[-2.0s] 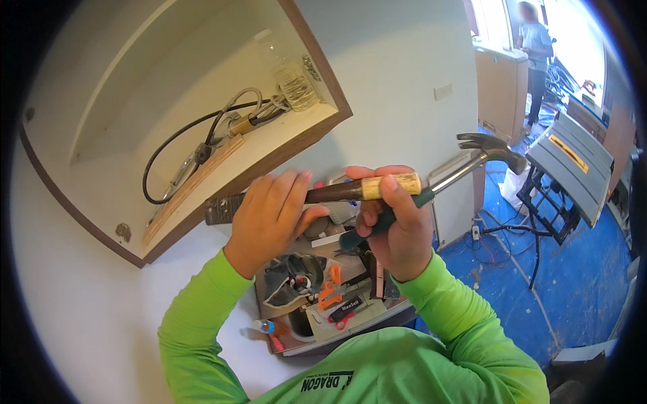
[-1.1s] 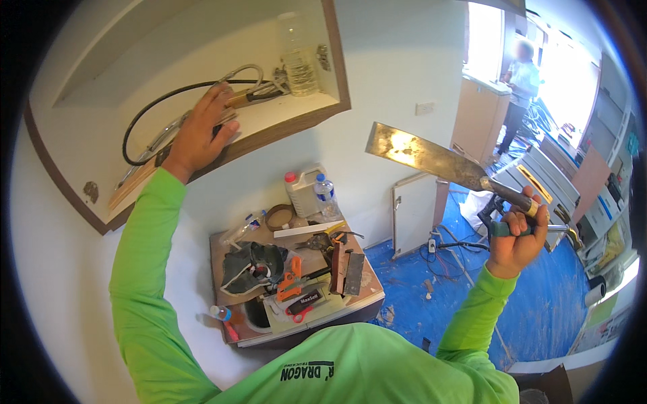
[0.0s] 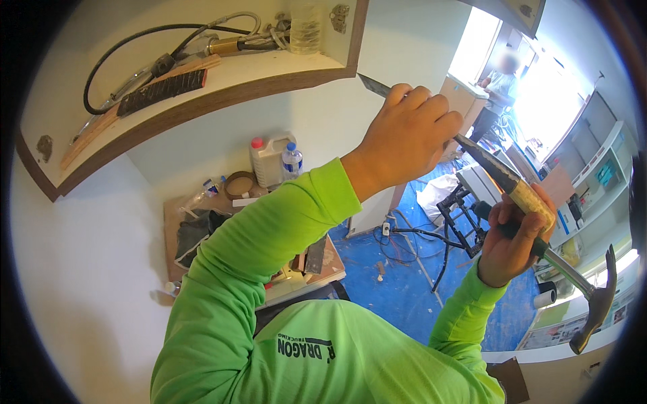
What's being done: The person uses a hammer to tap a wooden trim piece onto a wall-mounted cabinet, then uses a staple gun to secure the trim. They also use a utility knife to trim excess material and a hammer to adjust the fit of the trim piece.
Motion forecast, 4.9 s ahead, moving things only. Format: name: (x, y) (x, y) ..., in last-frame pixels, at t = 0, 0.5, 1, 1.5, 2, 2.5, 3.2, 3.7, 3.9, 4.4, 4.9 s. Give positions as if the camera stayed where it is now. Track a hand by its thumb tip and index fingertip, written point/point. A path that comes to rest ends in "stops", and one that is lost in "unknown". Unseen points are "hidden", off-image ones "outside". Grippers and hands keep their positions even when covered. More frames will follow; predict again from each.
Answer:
wide chisel with wooden handle: (458, 139) (448, 123) (449, 120) (447, 119) (441, 126) (437, 128) (426, 140) (423, 154) (423, 154) (426, 151) (441, 150)
claw hammer with green grip: (551, 257) (550, 238) (552, 236) (548, 240) (538, 249) (530, 255) (511, 269) (503, 268) (504, 269) (508, 272) (515, 267)
left hand: (439, 135)/(452, 129) (428, 123)/(438, 115) unknown
right hand: (545, 220)/(534, 185) (541, 196)/(533, 162) (544, 196)/(533, 159) (541, 198)/(533, 162) (527, 207)/(524, 171) (522, 213)/(521, 178) (496, 235)/(504, 200) (479, 258)/(498, 219) (483, 258)/(500, 219) (492, 255)/(505, 216) (512, 258)/(521, 208)

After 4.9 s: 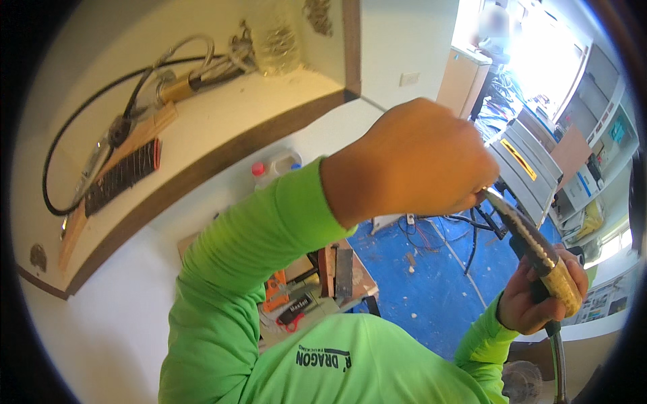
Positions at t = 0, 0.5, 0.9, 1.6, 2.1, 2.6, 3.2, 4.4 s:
wide chisel with wooden handle: (487, 193) (506, 190) (507, 190) (529, 186) (516, 195) (500, 203) (478, 213) (481, 204)
claw hammer with green grip: (555, 336) (560, 331) (559, 336) (578, 335) (564, 339) (554, 343) (546, 350) (554, 353)
left hand: (459, 186)/(458, 178) (469, 178)/(463, 171) (469, 181)/(462, 172) (486, 168)/(484, 161) (476, 169)/(480, 159) (466, 188)/(454, 180) (451, 201)/(455, 189) (452, 192)/(455, 185)
right hand: (554, 330)/(571, 259) (571, 320)/(575, 256) (570, 328)/(576, 262) (598, 315)/(595, 262) (582, 317)/(580, 269) (565, 325)/(573, 265) (539, 354)/(561, 285) (564, 334)/(590, 273)

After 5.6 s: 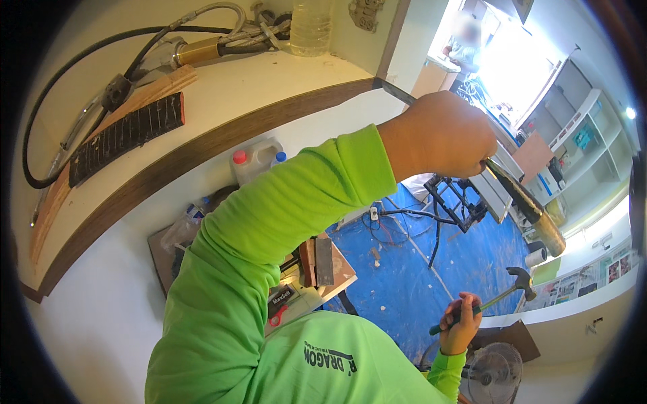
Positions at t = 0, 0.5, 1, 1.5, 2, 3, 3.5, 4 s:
wide chisel with wooden handle: (488, 163) (468, 158) (455, 163) (430, 164) (435, 166) (462, 179) (474, 177) (476, 170)
claw hammer with green grip: (487, 304) (441, 297) (419, 298) (394, 319) (383, 336) (380, 351) (378, 361) (379, 363)
left hand: (469, 162)/(464, 154) (456, 156)/(449, 148) (464, 159)/(441, 150) (440, 151)/(435, 150) (443, 152)/(433, 150) (458, 166)/(432, 157) (462, 157)/(434, 151) (464, 148)/(434, 142)
right hand: (472, 296)/(464, 296) (427, 295)/(423, 298) (407, 300)/(407, 305) (384, 321)/(385, 324) (376, 338)/(379, 339) (372, 354)/(379, 356) (372, 365)/(376, 366) (373, 367)/(378, 368)

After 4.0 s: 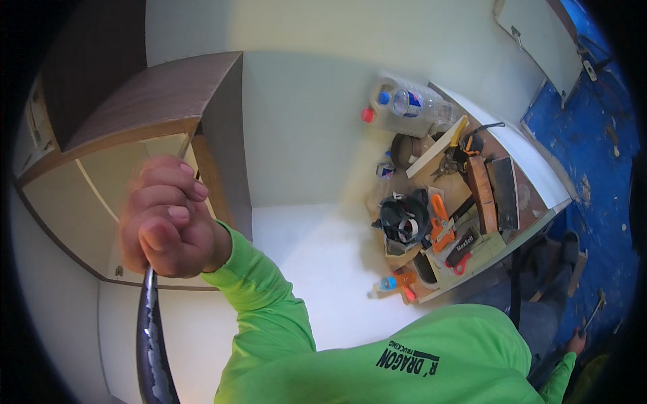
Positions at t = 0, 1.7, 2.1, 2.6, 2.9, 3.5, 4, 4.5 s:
wide chisel with wooden handle: (151, 281) (164, 293) (156, 301) (149, 304) (170, 299) (181, 300) (163, 290) (160, 296)
claw hammer with green grip: (587, 324) (593, 306) (589, 313) (588, 313) (589, 310) (589, 302) (592, 306) (591, 316)
left hand: (146, 226)/(175, 218) (172, 255)/(195, 229) (162, 275)/(187, 241) (147, 281)/(176, 245) (179, 281)/(196, 239) (190, 269)/(201, 237) (175, 257)/(196, 230) (154, 259)/(180, 237)
right hand: (578, 328)/(584, 330) (585, 313)/(590, 312) (582, 318)/(587, 319) (580, 319)/(586, 320) (580, 315)/(587, 316) (584, 310)/(591, 311) (583, 313)/(589, 312) (584, 323)/(589, 323)

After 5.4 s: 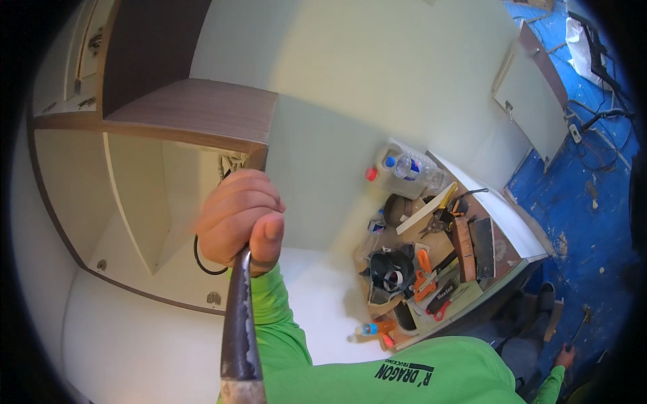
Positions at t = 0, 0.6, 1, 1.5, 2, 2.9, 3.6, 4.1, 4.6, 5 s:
wide chisel with wooden handle: (242, 261) (295, 225) (328, 198) (324, 196) (324, 182) (307, 157) (319, 165) (315, 183) (465, 323) (488, 298)
claw hammer with green grip: (574, 338) (585, 299) (580, 365) outside outside hidden hidden (554, 402) (562, 362) (543, 349)
left hand: (279, 219)/(271, 220) (304, 187)/(283, 203) (324, 181)/(309, 189) (321, 187)/(309, 192) (325, 185)/(315, 178) (320, 166)/(319, 160) (328, 177)/(325, 163) (317, 180)/(304, 180) (457, 297)/(438, 296) (493, 284)/(494, 273)
right hand: (564, 344)/(572, 347) (573, 306)/(571, 310) (548, 371)/(563, 343) (519, 400)/(533, 368) outside/(522, 380) outside unknown

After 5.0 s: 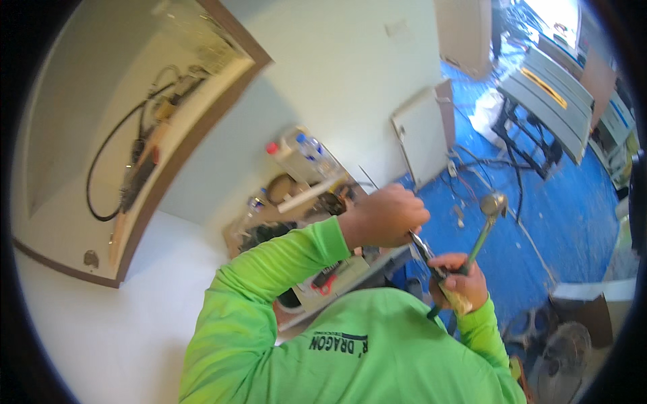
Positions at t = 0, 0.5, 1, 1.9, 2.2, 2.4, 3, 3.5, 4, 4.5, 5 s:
wide chisel with wooden handle: (412, 235) (477, 241) (453, 235) (456, 206) (430, 215) (390, 222) (320, 229) stops
claw hammer with green grip: (470, 261) (497, 250) (468, 233) (476, 210) (450, 209) (413, 213) (344, 188) (337, 196) stops
left hand: (412, 228)/(413, 219) (365, 293)/(370, 297) (318, 260)/(321, 268) (461, 239)/(462, 239) (436, 231)/(441, 223) (409, 231)/(412, 222) (328, 233)/(324, 242) (333, 235)/(328, 243) (321, 250)/(305, 253) stops
right hand: (449, 281)/(432, 255) (481, 253)/(476, 248) (456, 235)/(455, 233) (472, 226)/(463, 209) (442, 226)/(433, 215) (416, 229)/(400, 213) (353, 193)/(348, 189) (338, 204)/(335, 195) (342, 194)/(333, 180) (359, 187)/(352, 180) (305, 66)/(301, 74)

